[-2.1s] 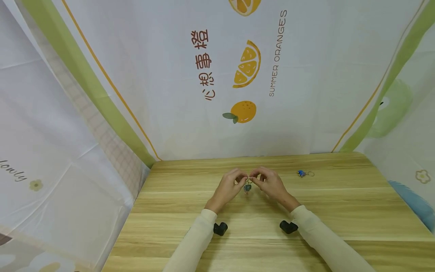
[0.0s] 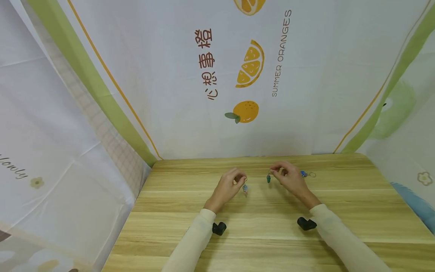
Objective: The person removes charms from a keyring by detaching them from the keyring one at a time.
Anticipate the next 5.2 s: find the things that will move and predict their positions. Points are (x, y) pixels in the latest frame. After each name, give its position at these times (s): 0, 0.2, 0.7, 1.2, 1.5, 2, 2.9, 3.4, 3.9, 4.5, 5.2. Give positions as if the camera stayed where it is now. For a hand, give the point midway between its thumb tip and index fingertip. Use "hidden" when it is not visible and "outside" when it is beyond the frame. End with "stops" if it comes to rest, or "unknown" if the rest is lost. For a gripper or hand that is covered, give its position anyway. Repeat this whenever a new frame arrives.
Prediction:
green charm with small ring: (268, 178) (272, 178) (279, 177) (287, 177) (291, 176) (298, 177) (306, 181) (310, 182) stops
right hand: (268, 171) (272, 171) (280, 169) (287, 169) (292, 169) (299, 169) (310, 173) (316, 174) (319, 175) (322, 179) (323, 180)

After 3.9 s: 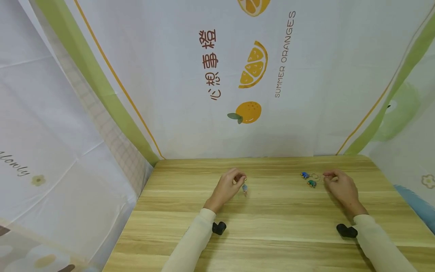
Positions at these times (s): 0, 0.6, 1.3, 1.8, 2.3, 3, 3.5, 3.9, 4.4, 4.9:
keyring with pale blue charm: (245, 187) (245, 187) (245, 187) (246, 187) (247, 186) (250, 185) (251, 184) stops
right hand: (322, 176) (325, 180) (326, 182) (324, 179) (311, 175) (276, 175) (256, 179) (250, 179) stops

